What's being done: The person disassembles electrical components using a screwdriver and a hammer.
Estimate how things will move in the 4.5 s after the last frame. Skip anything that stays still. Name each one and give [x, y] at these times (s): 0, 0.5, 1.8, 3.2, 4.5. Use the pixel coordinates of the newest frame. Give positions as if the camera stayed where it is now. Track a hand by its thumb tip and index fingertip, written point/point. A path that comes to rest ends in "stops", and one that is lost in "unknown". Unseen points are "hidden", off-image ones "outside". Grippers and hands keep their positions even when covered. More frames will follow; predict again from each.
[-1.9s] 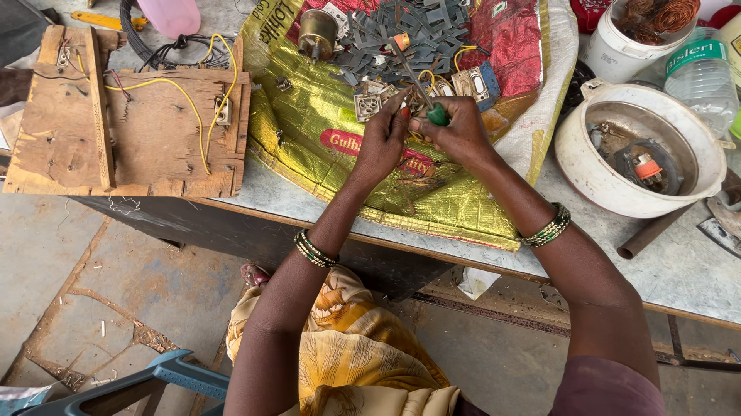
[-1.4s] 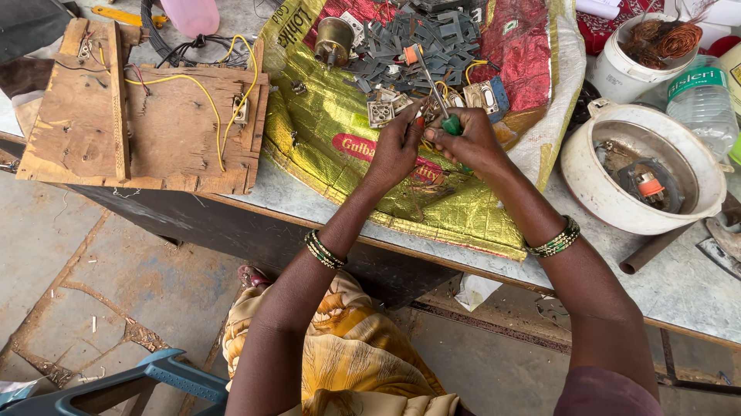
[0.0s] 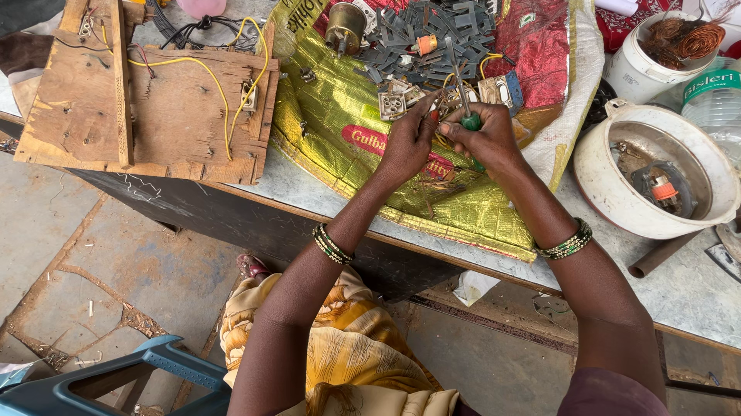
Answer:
green-handled screwdriver: [467, 110] [470, 115] [453, 144] [311, 36] [477, 167]
small white electrical switch: [440, 110] [438, 112] [393, 104] hidden [398, 102]
left hand: [435, 115]/[436, 93] [434, 114]/[436, 91] [391, 99]/[394, 88] [404, 100]/[409, 100] [399, 95]/[410, 97]
right hand: [443, 127]/[447, 127] [444, 127]/[447, 129] [443, 168]/[448, 160] [306, 59]/[315, 49] [485, 162]/[461, 158]

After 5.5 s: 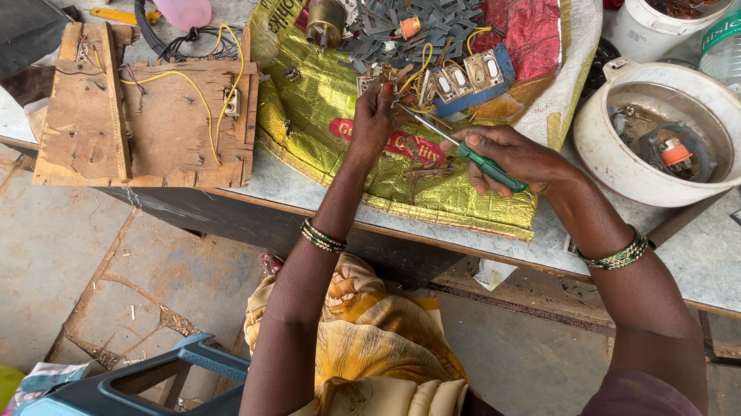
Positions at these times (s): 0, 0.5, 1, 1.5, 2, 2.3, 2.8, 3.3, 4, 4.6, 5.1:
green-handled screwdriver: [461, 148] [460, 147] [455, 150] [474, 131] [458, 132] [456, 131] [456, 132] [451, 135] [453, 138] [454, 112] [435, 119]
small white electrical switch: [390, 90] [393, 88] [395, 93] [388, 92] [391, 94] [392, 94] [393, 94] [393, 94] [390, 97] [406, 110] [412, 117]
left hand: [389, 84]/[402, 83] [390, 88]/[390, 74] [393, 88]/[391, 72] [380, 83]/[394, 81] [391, 86]/[403, 91] [391, 86]/[404, 91] [394, 89]/[395, 82] [393, 90]/[388, 77] [388, 92]/[392, 98] [403, 94]/[411, 96] [412, 102]/[419, 102]
right hand: [469, 135]/[445, 152] [468, 133]/[446, 152] [450, 162]/[452, 139] [477, 150]/[474, 124] [472, 152]/[463, 129] [469, 153]/[462, 128] [467, 156]/[462, 131] [465, 157]/[454, 134] [465, 154]/[452, 133] [447, 114]/[452, 120] [431, 120]/[431, 119]

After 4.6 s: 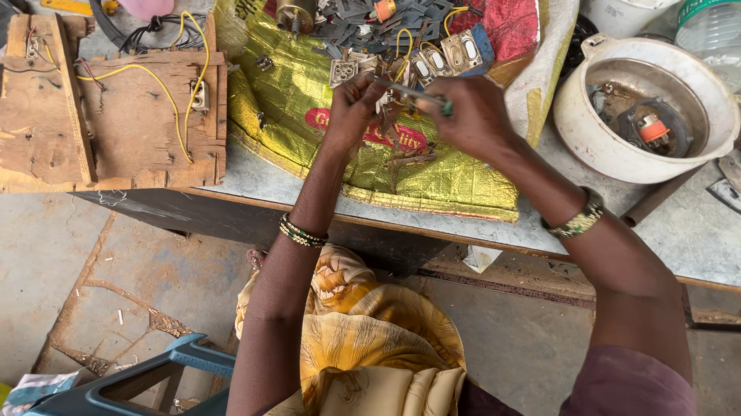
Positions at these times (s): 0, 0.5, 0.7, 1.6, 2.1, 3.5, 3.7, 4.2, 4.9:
green-handled screwdriver: [431, 99] [412, 107] [412, 116] [419, 97] [427, 92] [437, 129] [438, 139] [345, 34] [425, 64]
small white electrical switch: [383, 99] [390, 106] [394, 106] [396, 103] [399, 104] [360, 86] [360, 87] [359, 79] [359, 78]
left hand: [379, 84]/[388, 85] [388, 91]/[395, 91] [391, 94]/[396, 86] [391, 91]/[396, 83] [391, 91]/[398, 86] [352, 73]/[363, 84] [353, 71]/[365, 82] [365, 74]/[374, 78] [359, 72]/[368, 76]
right hand: [424, 102]/[429, 108] [409, 109]/[408, 108] [414, 109]/[411, 108] [404, 113]/[410, 106] [406, 103]/[418, 114] [438, 148]/[437, 133] [452, 146]/[439, 141] [340, 69]/[336, 58] [426, 87]/[427, 80]

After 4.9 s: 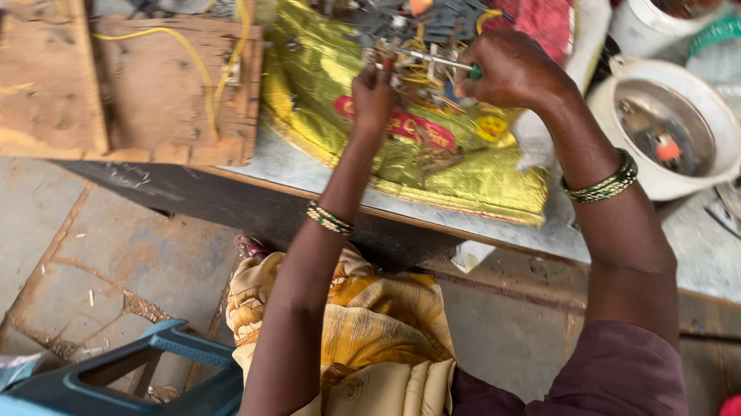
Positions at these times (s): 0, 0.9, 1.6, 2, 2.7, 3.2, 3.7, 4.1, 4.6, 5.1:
green-handled screwdriver: [465, 67] [473, 141] [482, 134] [477, 144] [447, 34] outside [435, 9] [492, 106] [486, 119] [500, 89]
small white electrical switch: [387, 72] [392, 85] [396, 85] [397, 84] [396, 82] [395, 75] [393, 67] [403, 75] [401, 74] [407, 83]
left hand: [388, 65]/[396, 71] [387, 66]/[395, 80] [389, 69]/[401, 81] [392, 69]/[402, 82] [393, 70]/[401, 80] [390, 71]/[399, 78] [394, 52]/[404, 52] [400, 53]/[419, 50] [389, 47]/[420, 59] [404, 56]/[428, 62]
right hand: [463, 91]/[464, 84] [477, 149]/[472, 141] [474, 151]/[473, 142] [468, 156]/[475, 146] [443, 56]/[446, 47] [292, 15]/[298, 13] [434, 36]/[436, 18] [491, 129]/[487, 95] [495, 131]/[481, 105] [491, 110]/[494, 100]

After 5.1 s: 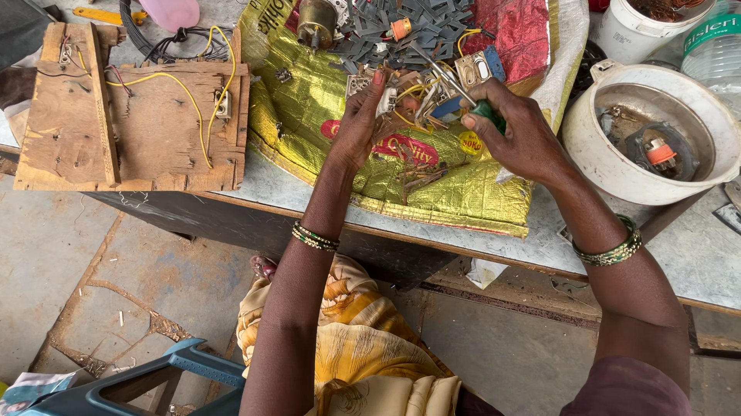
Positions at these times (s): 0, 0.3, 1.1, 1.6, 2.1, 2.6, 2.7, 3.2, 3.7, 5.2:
green-handled screwdriver: [470, 101] [450, 72] [456, 72] [529, 39] [438, 81] [408, 97] [401, 104] [519, 13] [414, 95] [430, 80]
small white electrical switch: [386, 101] [399, 108] [412, 97] [410, 103] [401, 88] [398, 76] [388, 69] [350, 63] [387, 63] [366, 75]
blue panel with white switches and yellow wires: [465, 83] [482, 71] [488, 77] [469, 87] [485, 68] [482, 67] [482, 67] [491, 89] [460, 117] [460, 117]
left hand: [378, 77]/[406, 79] [394, 85]/[416, 96] [420, 105]/[414, 82] [411, 110]/[416, 97] [404, 87]/[409, 99] [398, 56]/[400, 71] [381, 40]/[383, 55] [346, 41]/[358, 46] [377, 51]/[389, 44] [348, 56]/[363, 50]
right hand: [462, 121]/[467, 111] [427, 100]/[427, 58] [432, 88]/[433, 62] [502, 33]/[504, 33] [419, 106]/[426, 100] [420, 98]/[421, 98] [417, 128]/[415, 124] [507, 19]/[515, 7] [401, 106]/[410, 99] [420, 99]/[431, 89]

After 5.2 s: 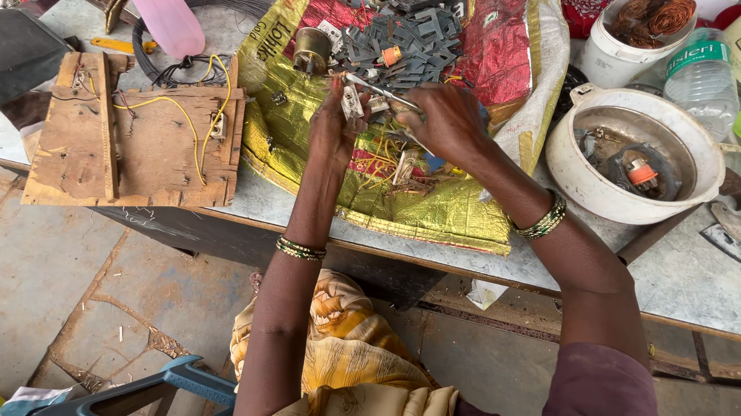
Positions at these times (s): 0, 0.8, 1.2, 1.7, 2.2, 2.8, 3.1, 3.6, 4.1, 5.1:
green-handled screwdriver: [411, 105] [438, 72] [462, 197] [444, 157] [432, 129] [416, 103] [425, 103] [437, 97] [402, 119] [415, 101]
small white electrical switch: [352, 102] [363, 106] [373, 108] [389, 119] [372, 116] [393, 112] [399, 113] [401, 116] [391, 117] [401, 109]
left hand: [335, 85]/[350, 79] [348, 89]/[360, 79] [361, 87]/[378, 80] [380, 98]/[396, 98] [360, 98]/[379, 96] [396, 115]/[410, 106] [397, 111]/[411, 110] [396, 109]/[405, 102] [392, 113]/[400, 99] [395, 115]/[398, 97]
right hand: [402, 123]/[413, 113] [415, 84]/[419, 77] [437, 205]/[432, 190] outside/[389, 403] [400, 125]/[396, 98] [395, 117]/[397, 87] [400, 104]/[412, 99] [405, 89]/[413, 97] [405, 113]/[403, 112] [423, 111]/[421, 110]

